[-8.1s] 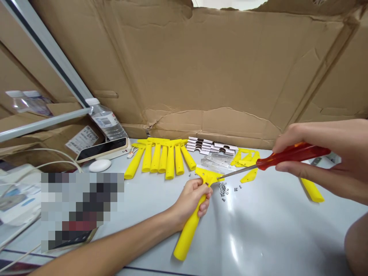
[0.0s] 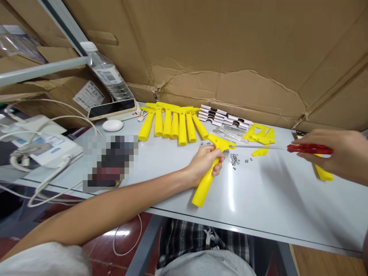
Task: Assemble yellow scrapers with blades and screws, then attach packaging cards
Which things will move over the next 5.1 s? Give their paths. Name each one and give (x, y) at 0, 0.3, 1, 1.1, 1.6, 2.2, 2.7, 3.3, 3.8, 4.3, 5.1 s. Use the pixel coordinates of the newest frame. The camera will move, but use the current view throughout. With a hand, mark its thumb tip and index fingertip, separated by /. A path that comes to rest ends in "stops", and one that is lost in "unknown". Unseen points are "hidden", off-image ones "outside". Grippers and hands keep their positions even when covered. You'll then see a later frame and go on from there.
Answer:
red-handled screwdriver: (289, 148) (265, 142) (264, 144) (265, 144) (270, 142) stops
small metal screw: (251, 159) (251, 159) (251, 159) (251, 159) hidden hidden (249, 160) (253, 157) (254, 157) (252, 158) (231, 147)
left hand: (225, 157)/(220, 156) (223, 151)/(218, 152) (224, 151)/(219, 153) (225, 152)/(219, 153) (231, 157)/(224, 157) (229, 156)/(223, 157) (223, 140)/(223, 154) (221, 138)/(224, 152) (235, 147)/(226, 151) (225, 149)/(222, 155) (225, 149)/(225, 151)
right hand: (291, 153)/(290, 147) (275, 148)/(270, 144) (267, 150)/(262, 147) (266, 151)/(261, 146) (246, 167)/(239, 161) (247, 165)/(241, 163) (254, 161)/(252, 160) (259, 156)/(257, 156) (260, 155)/(257, 156) (259, 156)/(257, 155) (233, 146)/(231, 148)

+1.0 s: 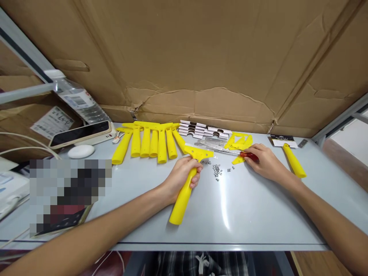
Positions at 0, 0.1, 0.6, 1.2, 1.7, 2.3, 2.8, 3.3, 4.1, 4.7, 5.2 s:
yellow scraper: (189, 182) (188, 182) (192, 185) (190, 183) (190, 181) (191, 179) (193, 181) (193, 186) (192, 187) (194, 191) (195, 192)
small metal screw: (233, 167) (233, 167) hidden hidden (230, 169) (234, 166) (234, 165) (233, 167) (210, 159) hidden hidden
left hand: (203, 165)/(197, 167) (203, 165)/(197, 168) (209, 170)/(203, 171) (208, 169)/(202, 171) (201, 153)/(201, 168) (198, 152)/(203, 166) (210, 160)/(204, 165) (204, 162)/(202, 168) (203, 163)/(204, 165) (207, 165)/(206, 166) (209, 165)/(207, 167)
right hand: (247, 157)/(242, 154) (245, 157)/(241, 153) (228, 176)/(221, 171) (229, 175)/(223, 173) (234, 169)/(232, 169) (239, 164)/(237, 164) (239, 163)/(237, 164) (238, 164)/(236, 164) (210, 159)/(210, 160) (210, 167)/(212, 166) (210, 166)/(215, 164)

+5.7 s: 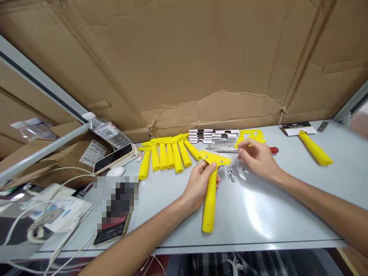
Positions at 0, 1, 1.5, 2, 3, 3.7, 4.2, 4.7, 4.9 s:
yellow scraper: (212, 189) (210, 186) (213, 173) (211, 173) (217, 180) (215, 181) (221, 188) (221, 192) (221, 192)
left hand: (219, 161)/(216, 167) (224, 175)/(220, 153) (216, 176)/(229, 164) (220, 172)/(225, 159) (225, 168)/(220, 157) (224, 166)/(217, 156) (231, 175)/(227, 164) (233, 176)/(229, 166) (233, 177)/(230, 167)
right hand: (239, 151)/(239, 149) (231, 167)/(230, 165) (231, 163)/(232, 163) (239, 146)/(238, 153) (239, 152)/(236, 149) (251, 163)/(251, 169) (238, 159)/(236, 160) (234, 163)/(232, 164) (234, 164)/(232, 163)

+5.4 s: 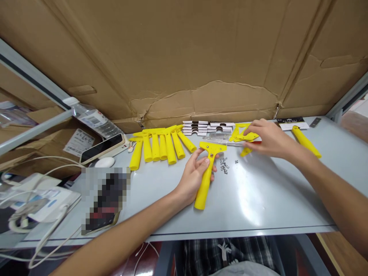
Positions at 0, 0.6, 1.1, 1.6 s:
red-handled screwdriver: (244, 143) (244, 143) (261, 120) (256, 126)
right hand: (243, 144)/(243, 139) (253, 145)/(250, 145) (262, 119)/(268, 111) (263, 118)/(276, 115)

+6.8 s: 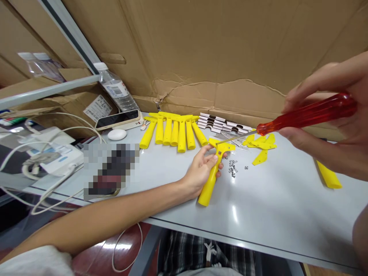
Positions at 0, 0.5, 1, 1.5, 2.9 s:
right hand: (278, 138)/(285, 105) (281, 132)/(287, 109) (281, 132)/(287, 103) (282, 138)/(285, 114) (280, 127)/(295, 111)

